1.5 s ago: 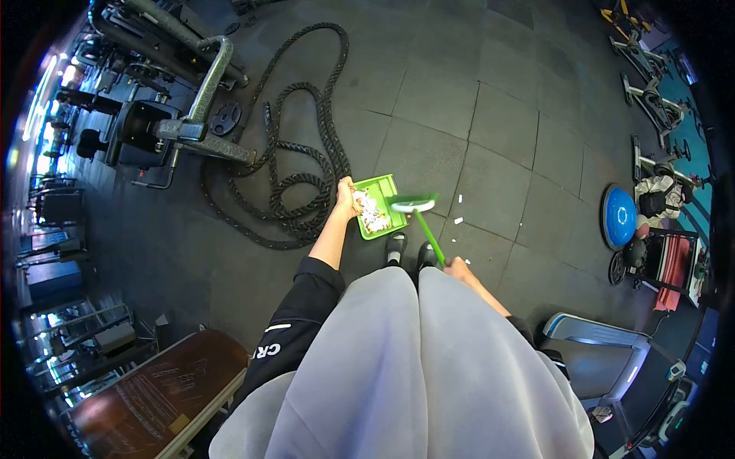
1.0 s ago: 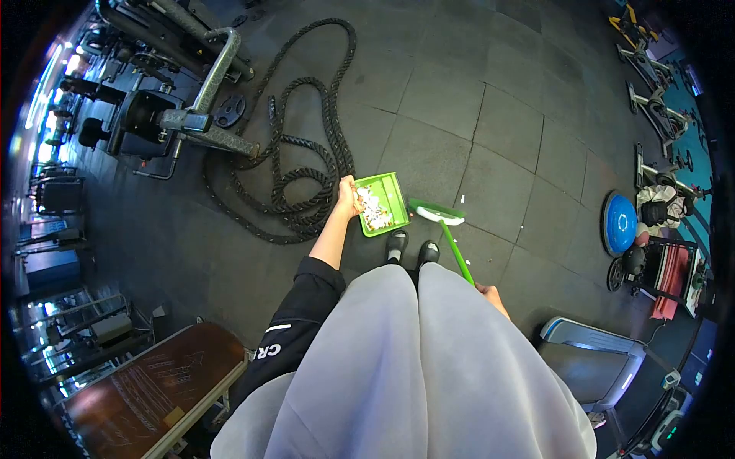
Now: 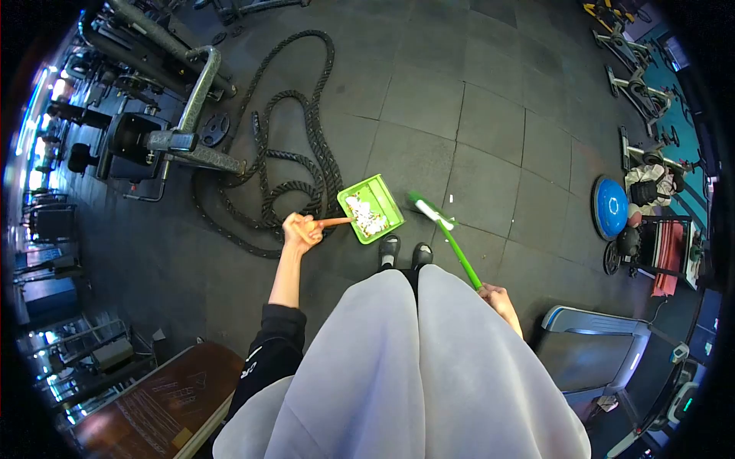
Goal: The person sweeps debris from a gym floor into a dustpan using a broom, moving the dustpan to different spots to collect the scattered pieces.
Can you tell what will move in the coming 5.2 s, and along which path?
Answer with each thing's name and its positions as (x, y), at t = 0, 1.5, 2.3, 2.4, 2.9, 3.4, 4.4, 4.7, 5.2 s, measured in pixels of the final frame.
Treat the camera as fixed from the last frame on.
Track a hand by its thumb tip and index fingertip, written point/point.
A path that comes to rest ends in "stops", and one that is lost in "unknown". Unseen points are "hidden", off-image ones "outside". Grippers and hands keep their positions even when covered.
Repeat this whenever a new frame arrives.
green dustpan with orange handle: (369, 211) (413, 192) (462, 243) (465, 251) (481, 285) (473, 275) (449, 174) (450, 149) (450, 127)
green broom: (446, 232) (496, 221) (526, 278) (529, 268) (526, 211) (536, 237) (541, 167) (528, 98) (501, 55)
left hand: (301, 217)/(306, 222) (340, 242)/(347, 243) (419, 334)/(422, 326) (424, 345)/(426, 338) (443, 365)/(445, 359) (432, 354)/(435, 352) (413, 237)/(417, 235) (418, 207)/(422, 208) (437, 192)/(438, 193)
right hand: (481, 293)/(479, 283) (500, 266)/(498, 268) (559, 313)/(559, 316) (562, 311)/(562, 314) (533, 253)/(531, 254) (572, 279)/(570, 265) (559, 196)/(561, 202) (543, 130)/(543, 139) (513, 83)/(515, 92)

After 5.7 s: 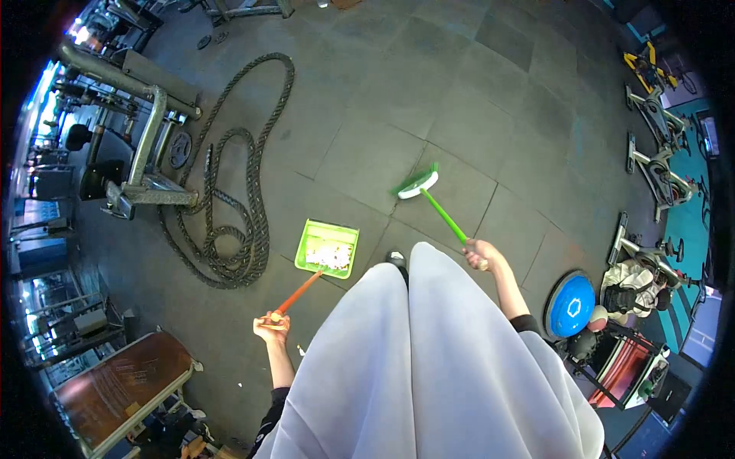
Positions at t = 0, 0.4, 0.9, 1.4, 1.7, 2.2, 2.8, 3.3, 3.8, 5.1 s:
green dustpan with orange handle: (326, 251) (326, 253) (325, 254) (323, 259) (322, 262) (319, 266) (321, 265) (324, 261) (328, 251) (327, 255)
green broom: (433, 202) (456, 170) (432, 194) (438, 215) (441, 176) (415, 251) (411, 232) (445, 206) (434, 180) (432, 221)
left hand: (262, 319)/(267, 318) (262, 318)/(266, 321) (265, 318)/(271, 318) (263, 315)/(266, 320) (266, 313)/(272, 312) (261, 314)/(265, 314) (261, 308)/(266, 308) (261, 307)/(266, 307) (265, 309)/(271, 310) (263, 303)/(269, 302)
right hand: (468, 241)/(466, 251) (470, 220)/(467, 230) (445, 258)/(446, 267) (481, 266)/(480, 277) (448, 228)/(447, 240) (462, 284)/(461, 294) (430, 287)/(432, 298) (473, 259)/(474, 266) (447, 223)/(450, 233) (488, 256)/(484, 265)

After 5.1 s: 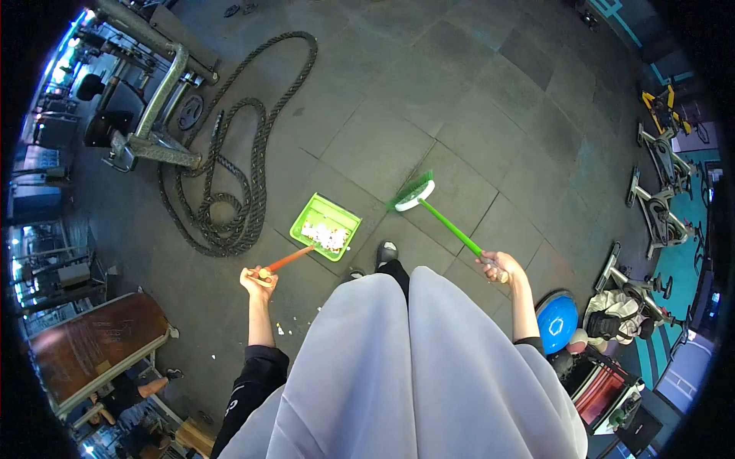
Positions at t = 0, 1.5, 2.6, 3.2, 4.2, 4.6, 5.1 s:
green broom: (433, 211) (462, 221) (420, 206) (444, 175) (435, 198) (434, 208) (424, 197)
left hand: (251, 269)/(258, 269) (256, 266)/(261, 268) (258, 272)/(265, 273) (256, 267)/(263, 269) (266, 262)/(273, 266) (258, 259)/(264, 261) (254, 241)/(258, 246)
right hand: (484, 253)/(479, 262) (468, 281)/(459, 286) (438, 244)/(437, 257) (448, 227)/(447, 241) (449, 249)/(452, 264) (472, 250)/(472, 264) (434, 245)/(434, 260)

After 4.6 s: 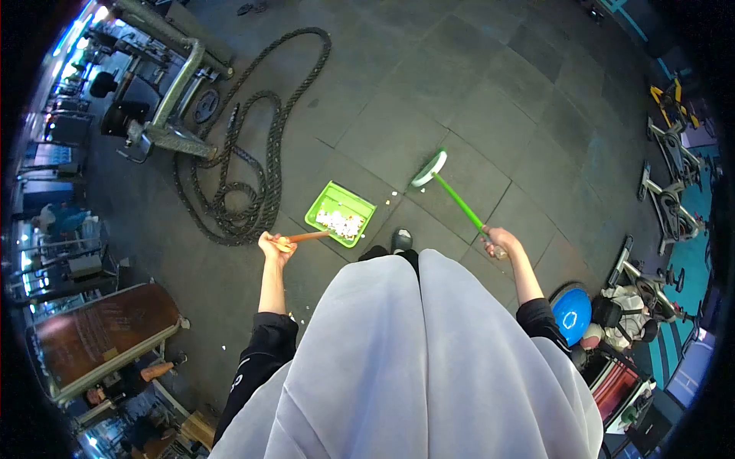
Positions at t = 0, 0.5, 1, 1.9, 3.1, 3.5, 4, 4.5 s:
green dustpan with orange handle: (339, 216) (336, 217) (312, 218) (289, 226) (281, 235) (287, 235) stops
green broom: (446, 186) (436, 178) (384, 214) (322, 244) (346, 268) (331, 258) (320, 269) (349, 286)
left hand: (272, 235)/(277, 237) (268, 217)/(272, 222) (278, 194)/(280, 202) (264, 198)/(264, 205) (255, 197)/(252, 205) (269, 201)/(267, 207) stops
right hand: (484, 228)/(484, 242) (446, 226)/(446, 240) (419, 268)/(425, 284) (343, 315)/(346, 334) (337, 320)/(346, 327) (336, 313)/(346, 316) (330, 335)/(340, 340) (341, 328)/(349, 332)

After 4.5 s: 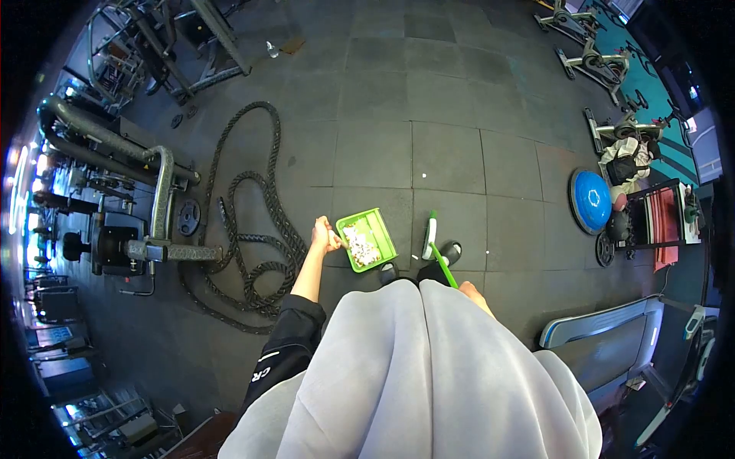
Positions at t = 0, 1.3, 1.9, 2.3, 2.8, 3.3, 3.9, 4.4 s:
green dustpan with orange handle: (365, 240) (368, 235) (369, 234) (387, 223) (409, 231) stops
green broom: (436, 252) (426, 247) (428, 248) (441, 248) (452, 257) (446, 248) (454, 257) (438, 244)
left hand: (327, 221)/(326, 226) (326, 218)/(327, 224) (326, 215)/(327, 222) (345, 200)/(345, 206) (388, 206)/(385, 213) (393, 203)/(388, 210) (384, 203)/(381, 212) (382, 206)/(379, 214)

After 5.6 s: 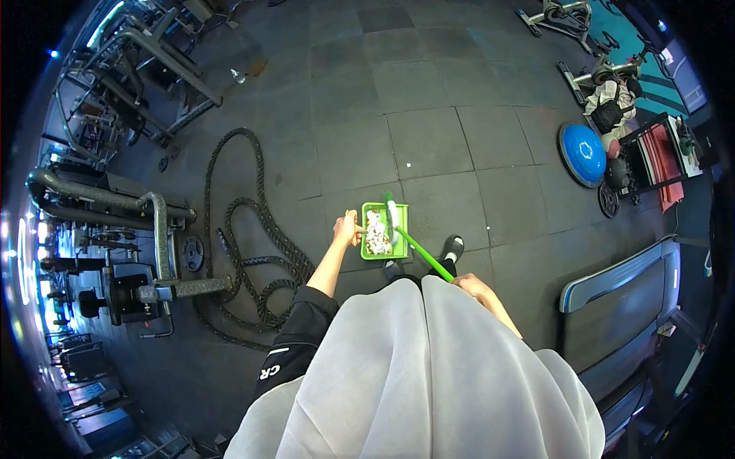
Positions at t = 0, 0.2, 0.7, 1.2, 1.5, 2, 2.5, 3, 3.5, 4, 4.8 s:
green dustpan with orange handle: (381, 231) (383, 231) (381, 231) (376, 232) (376, 232) (376, 233) (378, 236) (387, 245) (388, 267) (389, 270) (388, 273)
green broom: (410, 239) (416, 238) (430, 250) (412, 247) (423, 236) (427, 240) (434, 243) (446, 247) (451, 249) (437, 259) (450, 258)
left hand: (356, 215)/(355, 223) (356, 215)/(356, 223) (358, 218)/(358, 225) (355, 221)/(357, 227) (357, 221)/(359, 229) (358, 222)/(360, 230) (358, 223)/(356, 223) (362, 228)/(351, 219) (352, 251)/(340, 246) (343, 259)/(336, 255) (348, 268)/(335, 259)
right hand: (450, 285)/(451, 288) (451, 283)/(454, 286) (449, 278)/(450, 282) (457, 284)/(461, 284) (461, 277)/(466, 281) (451, 272)/(451, 273) (462, 272)/(464, 276) (479, 279)/(484, 285) (476, 279)/(478, 284) (487, 283)/(489, 285) (480, 284)/(481, 287)

